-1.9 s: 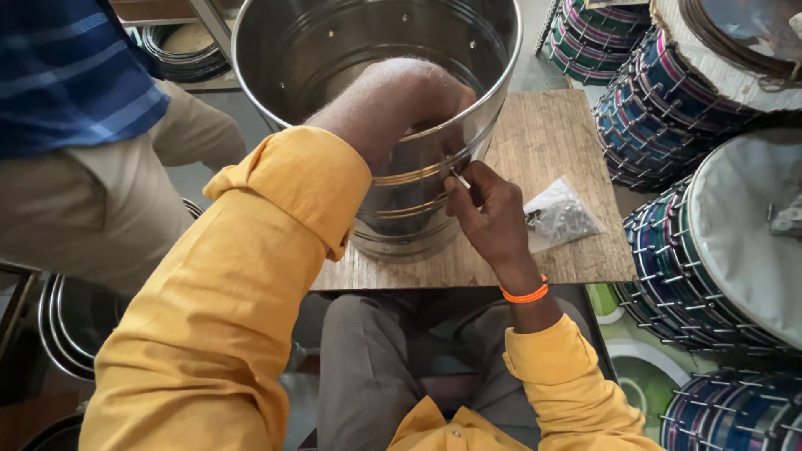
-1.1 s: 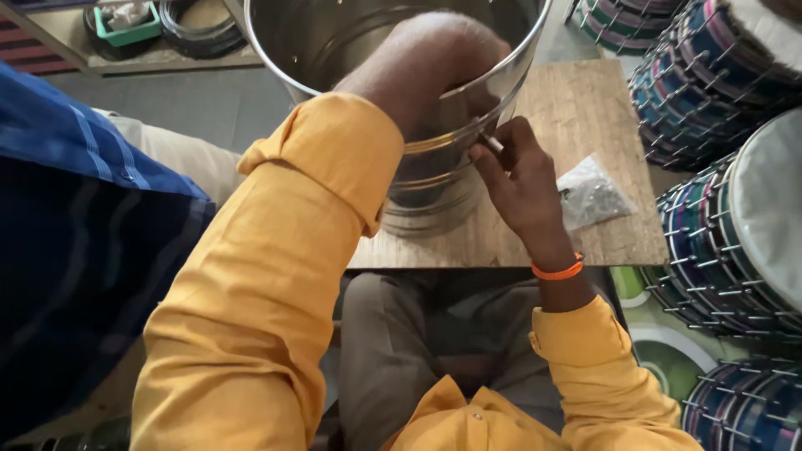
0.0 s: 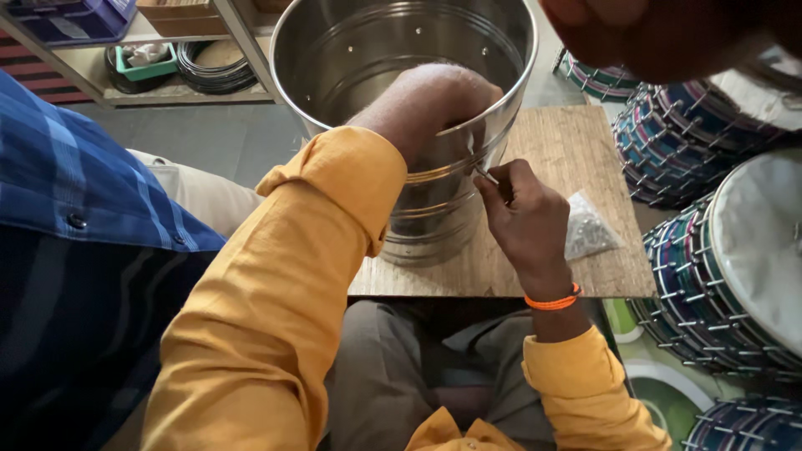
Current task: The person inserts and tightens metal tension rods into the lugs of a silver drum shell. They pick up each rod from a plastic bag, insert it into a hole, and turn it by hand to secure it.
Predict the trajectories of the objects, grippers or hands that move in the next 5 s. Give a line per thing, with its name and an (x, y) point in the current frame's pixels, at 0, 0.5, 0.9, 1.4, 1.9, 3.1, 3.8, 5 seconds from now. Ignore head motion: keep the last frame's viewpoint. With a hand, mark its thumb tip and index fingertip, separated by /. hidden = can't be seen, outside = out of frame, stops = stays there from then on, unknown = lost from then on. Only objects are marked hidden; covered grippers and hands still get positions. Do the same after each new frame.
right hand: (477, 177)/(498, 179) (474, 180)/(493, 181) (473, 181)/(492, 182) (480, 176)/(498, 178) (479, 175)/(495, 178) (485, 184)/(499, 187) (485, 185)/(500, 188) (486, 233)/(482, 220)

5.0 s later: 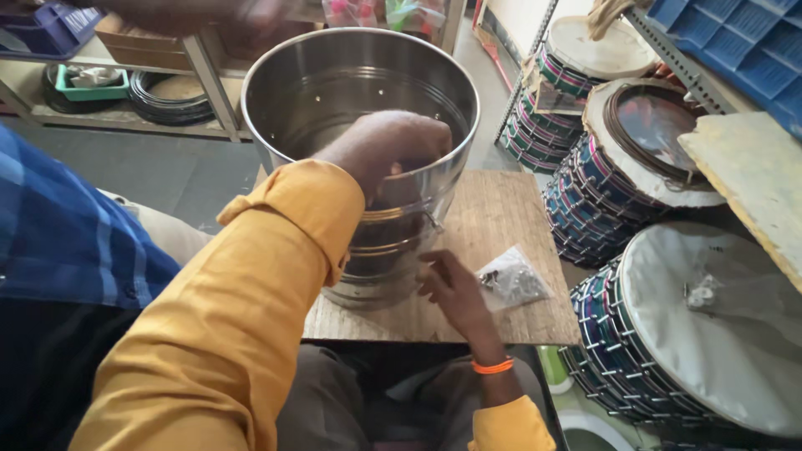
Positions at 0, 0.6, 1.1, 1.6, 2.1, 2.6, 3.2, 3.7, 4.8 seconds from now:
silver drum shell: hidden (366, 162) (369, 156) (369, 159) (364, 145) (333, 132) (357, 185) (338, 191) (324, 202)
small chrome lug: (434, 224) (434, 224) (436, 232) (436, 237) (424, 250) (416, 252) (406, 254) (398, 259) (366, 247)
right hand: (425, 272)/(422, 260) (415, 293)/(436, 243) (422, 274)/(452, 221) (422, 270)/(453, 221) (382, 317)/(394, 284) (400, 273)/(428, 228) (414, 243)/(435, 197) (414, 267)/(414, 240) (371, 251)/(374, 241)

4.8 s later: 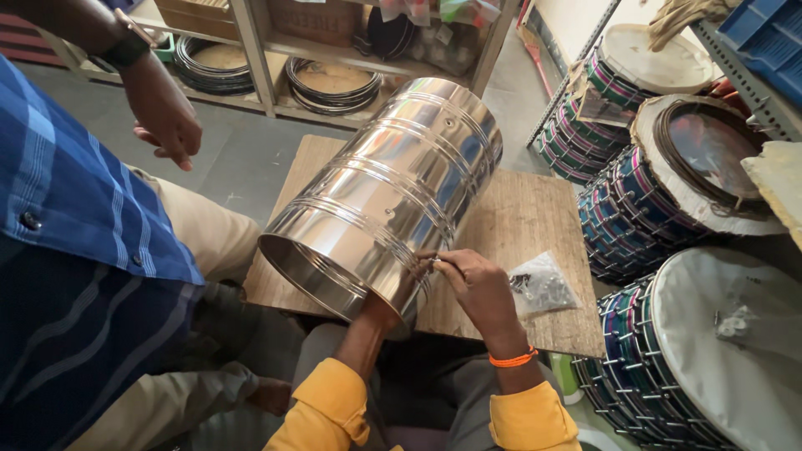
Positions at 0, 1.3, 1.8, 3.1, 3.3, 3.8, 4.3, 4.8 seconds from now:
silver drum shell: (386, 203) (387, 202) (386, 199) (385, 196) (385, 194) (387, 192) (385, 193) (379, 188)
left hand: (420, 265)/(432, 256) (430, 259)/(440, 258) (409, 258)/(422, 253) (429, 254)/(428, 264) (425, 253)/(427, 262) (411, 246)/(418, 249) (395, 243)/(414, 242) (386, 241)/(411, 236)
right hand: (438, 263)/(440, 253) (440, 259)/(446, 258) (440, 255)/(446, 258) (441, 253)/(456, 268) (441, 251)/(455, 269) (440, 251)/(457, 266) (441, 252)/(452, 264) (439, 264)/(436, 246)

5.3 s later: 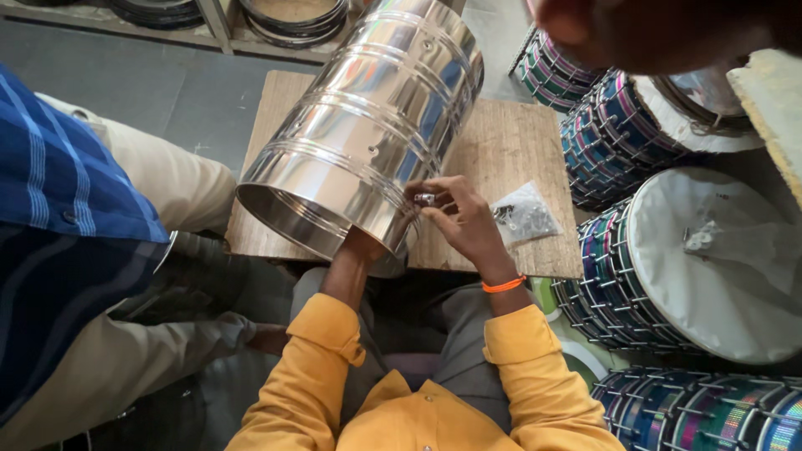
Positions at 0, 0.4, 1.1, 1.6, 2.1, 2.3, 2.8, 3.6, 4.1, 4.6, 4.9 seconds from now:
silver drum shell: (366, 132) (366, 130) (368, 125) (362, 141) (360, 146) (355, 147) (358, 143) (361, 141) (352, 142) (375, 132) (369, 142)
small chrome lug: (425, 198) (423, 191) (427, 188) (423, 195) (422, 194) (413, 196) (413, 199) (420, 197) (405, 198) (431, 191) (427, 192)
left hand: (382, 191)/(405, 188) (396, 196)/(411, 187) (405, 196)/(414, 181) (386, 191)/(404, 184) (387, 196)/(406, 188) (385, 194)/(405, 188) (391, 192)/(406, 185) (400, 195)/(414, 189) (399, 191)/(407, 184) (423, 189)/(422, 172) (410, 190)/(420, 175)
right hand: (427, 205)/(430, 191) (428, 198)/(432, 185) (426, 189)/(437, 191) (424, 200)/(430, 191) (428, 201)/(436, 192) (424, 204)/(424, 189) (417, 203)/(421, 193) (418, 203)/(430, 195) (421, 204)/(420, 194) stops

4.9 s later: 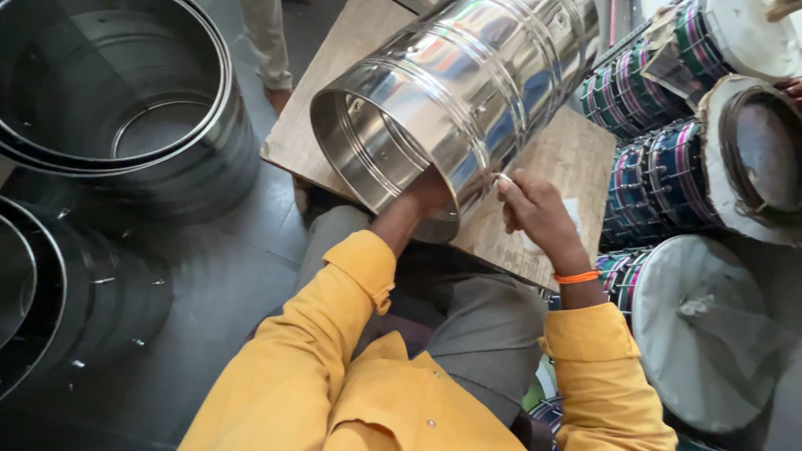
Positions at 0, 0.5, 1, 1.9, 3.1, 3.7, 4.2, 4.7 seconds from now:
silver drum shell: (454, 106) (445, 108) (440, 103) (455, 96) (548, 108) (549, 115) (553, 127) (544, 115)
small chrome lug: (501, 178) (492, 183) (490, 178) hidden hidden hidden hidden (487, 202)
left hand: (475, 169)/(487, 159) (473, 175)/(482, 164) (443, 172)/(447, 155) (467, 144)/(471, 150) (450, 183)/(448, 158) (447, 207)/(448, 174) (453, 197)/(454, 182) (437, 149)/(433, 126)
right hand: (498, 184)/(505, 195) (491, 190)/(509, 192) (529, 175)/(508, 183) (503, 171)/(491, 187) (585, 230)/(581, 223) (550, 216)/(555, 209) (570, 206)/(575, 201) (626, 209)/(614, 207)

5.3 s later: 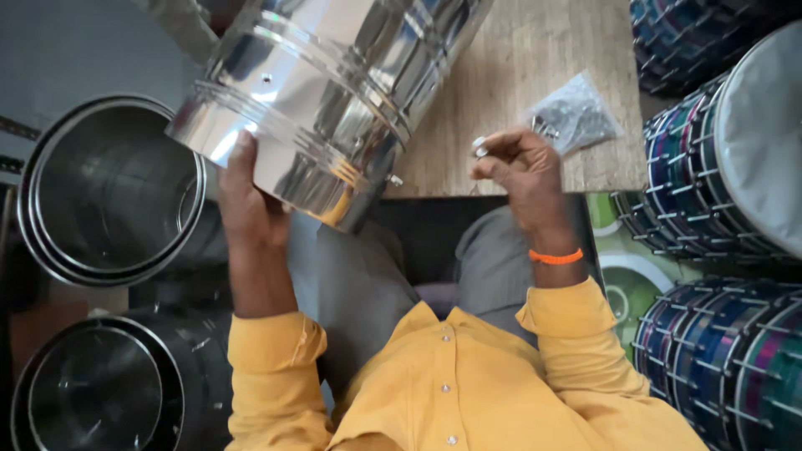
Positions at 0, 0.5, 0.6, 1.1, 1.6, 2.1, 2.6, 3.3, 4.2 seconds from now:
silver drum shell: (326, 94) (300, 75) stops
small chrome lug: (395, 180) (389, 184) (388, 185) (380, 191) stops
small chrome lug with screw: (480, 148) (413, 185) (400, 190) (390, 204) (394, 211) (401, 216) (400, 231) (408, 241) (399, 232)
left hand: (244, 137)/(261, 126) (300, 194)/(289, 189) (308, 189)/(296, 174) (380, 214)/(379, 199) (394, 224)/(389, 208) (395, 227)/(389, 214) (397, 242)/(391, 231) (401, 255)/(394, 248) (390, 242)/(391, 240)
right hand: (484, 162)/(487, 145) (431, 178)/(422, 173) (415, 189)/(407, 183) (405, 204)/(404, 192) (409, 207)/(411, 205) (418, 220)/(416, 198) (418, 229)/(414, 222) (419, 240)/(415, 234) (411, 241)/(400, 221)

